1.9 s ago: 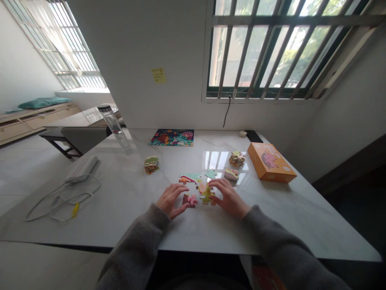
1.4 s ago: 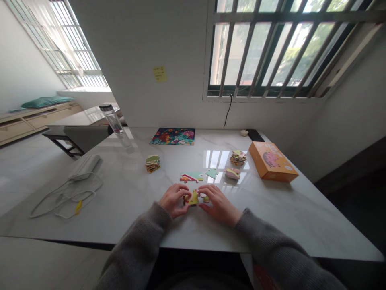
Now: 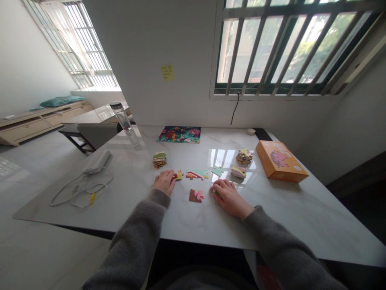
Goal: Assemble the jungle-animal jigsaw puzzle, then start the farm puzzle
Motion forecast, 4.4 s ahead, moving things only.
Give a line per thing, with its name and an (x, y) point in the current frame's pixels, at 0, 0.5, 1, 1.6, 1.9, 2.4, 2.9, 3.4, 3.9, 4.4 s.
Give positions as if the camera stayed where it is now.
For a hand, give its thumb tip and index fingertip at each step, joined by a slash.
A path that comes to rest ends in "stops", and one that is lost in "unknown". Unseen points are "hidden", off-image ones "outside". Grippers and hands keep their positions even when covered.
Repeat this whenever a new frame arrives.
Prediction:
brown and pink corner puzzle piece: (196, 196) (196, 196) (196, 196) (196, 196) (196, 196) (196, 196) (196, 196) (199, 206) stops
yellow-green and peach puzzle piece: (177, 176) (177, 182) (196, 192) (202, 190) (201, 189) (198, 187) (202, 187) (201, 192) (199, 194) (198, 194)
left hand: (174, 179)/(177, 177) (176, 186)/(176, 179) (192, 199)/(193, 192) (193, 190)/(195, 188) (197, 196)/(198, 185) (194, 195)/(195, 188) (189, 199)/(188, 190) (194, 212)/(196, 204) (194, 211)/(199, 205) (193, 210)/(200, 206)
right hand: (215, 194)/(211, 192) (207, 196)/(202, 193) (208, 189)/(202, 183) (203, 194)/(200, 178) (204, 189)/(200, 181) (205, 194)/(200, 181) (207, 193)/(204, 183) (205, 195)/(202, 189) (205, 199)/(199, 194) (204, 197)/(198, 193)

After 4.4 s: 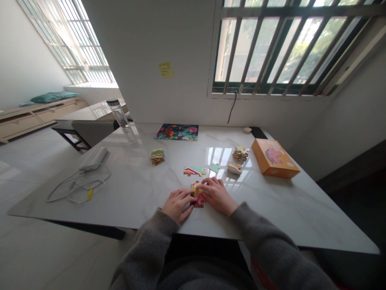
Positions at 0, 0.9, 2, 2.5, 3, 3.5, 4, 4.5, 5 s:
brown and pink corner puzzle piece: (197, 202) (198, 202) (181, 211) stops
yellow-green and peach puzzle piece: (196, 190) (196, 189) (182, 197) stops
brown and green edge puzzle piece: (234, 168) (234, 168) (234, 168) (234, 168) (234, 168) (235, 167) (236, 169) (209, 197) (206, 206)
left hand: (191, 205)/(197, 201) (194, 206)/(201, 197) (176, 214)/(184, 205) (177, 215)/(182, 205) (176, 202)/(180, 193) (185, 173)/(188, 173) (182, 174)/(186, 174) (185, 179)/(188, 180) (197, 192)/(200, 193)
right hand: (201, 193)/(196, 189) (202, 192)/(198, 190) (184, 215)/(180, 212) (183, 216)/(178, 212) (222, 188)/(216, 182) (240, 170)/(236, 168) (239, 171)/(237, 169) (215, 203)/(213, 197) (214, 211)/(210, 208)

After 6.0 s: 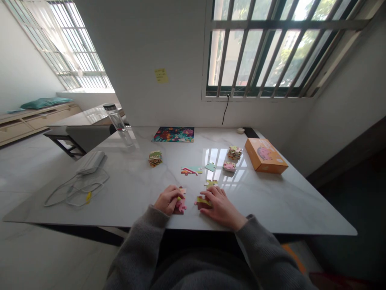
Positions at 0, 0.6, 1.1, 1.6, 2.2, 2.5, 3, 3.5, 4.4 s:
brown and green edge puzzle piece: (204, 203) (223, 201) stops
pink patterned puzzle piece: (229, 166) (229, 166) (230, 167) (230, 167) (215, 177) (216, 179) (212, 173) (201, 176) (204, 174)
left hand: (176, 197)/(183, 200) (177, 197)/(183, 199) (177, 198)/(183, 198) (176, 194)/(181, 196) (214, 182)/(213, 175) (216, 184)/(215, 174) (205, 176)/(211, 169) (202, 173)/(202, 169) (199, 181)/(203, 169)
right hand: (202, 211)/(200, 196) (228, 200)/(225, 190) (231, 171)/(234, 166) (232, 175)/(236, 168) (222, 182)/(217, 174) (220, 180)/(216, 172) (214, 172)/(216, 176) (202, 176)/(204, 180) (208, 174)/(210, 178)

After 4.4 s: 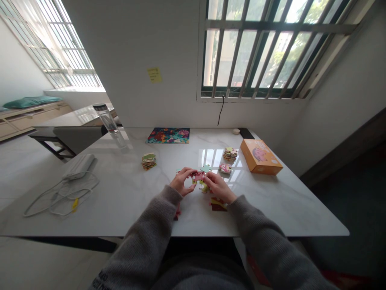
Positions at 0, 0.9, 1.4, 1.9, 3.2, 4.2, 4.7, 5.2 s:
brown and green edge puzzle piece: (218, 205) (218, 205) (218, 205) (218, 205) (218, 205) (218, 205) (204, 213) (197, 212)
pink patterned puzzle piece: (198, 177) (186, 209) (188, 206) (194, 207) (184, 213) (187, 213) stops
left hand: (194, 184)/(198, 172) (173, 210)/(181, 202) (177, 208)/(180, 205) (190, 200)/(194, 205) (172, 211)/(178, 213) (181, 216)/(181, 215) (183, 216)/(180, 216) (185, 218)/(188, 214)
right hand: (203, 177)/(205, 181) (191, 216)/(188, 212) (194, 209)/(193, 210) (201, 202)/(200, 190) (187, 219)/(185, 213) (218, 203)/(212, 194) (206, 218)/(200, 206) (199, 218)/(195, 213)

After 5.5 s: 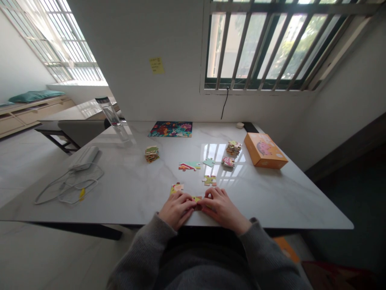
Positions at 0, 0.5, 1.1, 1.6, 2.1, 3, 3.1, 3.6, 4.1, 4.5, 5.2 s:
red barn puzzle piece: (228, 161) (228, 161) (228, 161) (230, 162) (202, 177) (201, 176) (201, 177) (205, 176) (202, 181) (202, 179) (196, 176)
left hand: (192, 209)/(198, 205) (198, 181)/(201, 182) (198, 184)/(202, 185) (198, 182)/(201, 184) (200, 175)/(198, 170) (197, 183)/(202, 169) (198, 183)/(201, 171) (200, 183)/(199, 179) (201, 188)/(205, 176) (200, 187)/(200, 175) (180, 174)/(184, 166)
right hand: (202, 208)/(198, 204) (206, 202)/(201, 197) (229, 162)/(226, 162) (229, 166)/(229, 155) (201, 183)/(197, 170) (207, 173)/(204, 169) (206, 173)/(203, 167) (206, 172)/(208, 168) (202, 177)/(202, 167) (204, 174)/(203, 169) (199, 183)/(197, 176)

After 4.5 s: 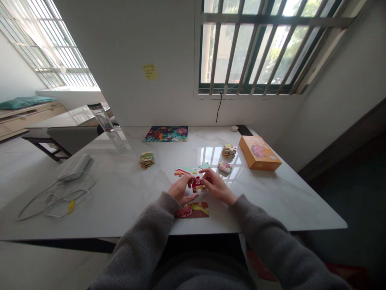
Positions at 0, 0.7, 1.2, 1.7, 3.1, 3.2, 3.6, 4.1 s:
red barn puzzle piece: (198, 184) (192, 182) (175, 181) (174, 184) (175, 183) (175, 183) (173, 181) (167, 176)
left hand: (197, 193)/(196, 180) (176, 180)/(179, 172) (168, 180)/(170, 180) (169, 183)/(173, 178) (173, 188)/(174, 182) (172, 189)/(174, 181) (172, 189)/(176, 178) (169, 176)/(171, 172)
right hand: (200, 179)/(199, 174) (196, 188)/(193, 181) (180, 188)/(177, 183) (178, 190)/(175, 185) (182, 192)/(178, 193) (182, 194)/(179, 193) (180, 204)/(178, 199) (179, 204)/(178, 199)

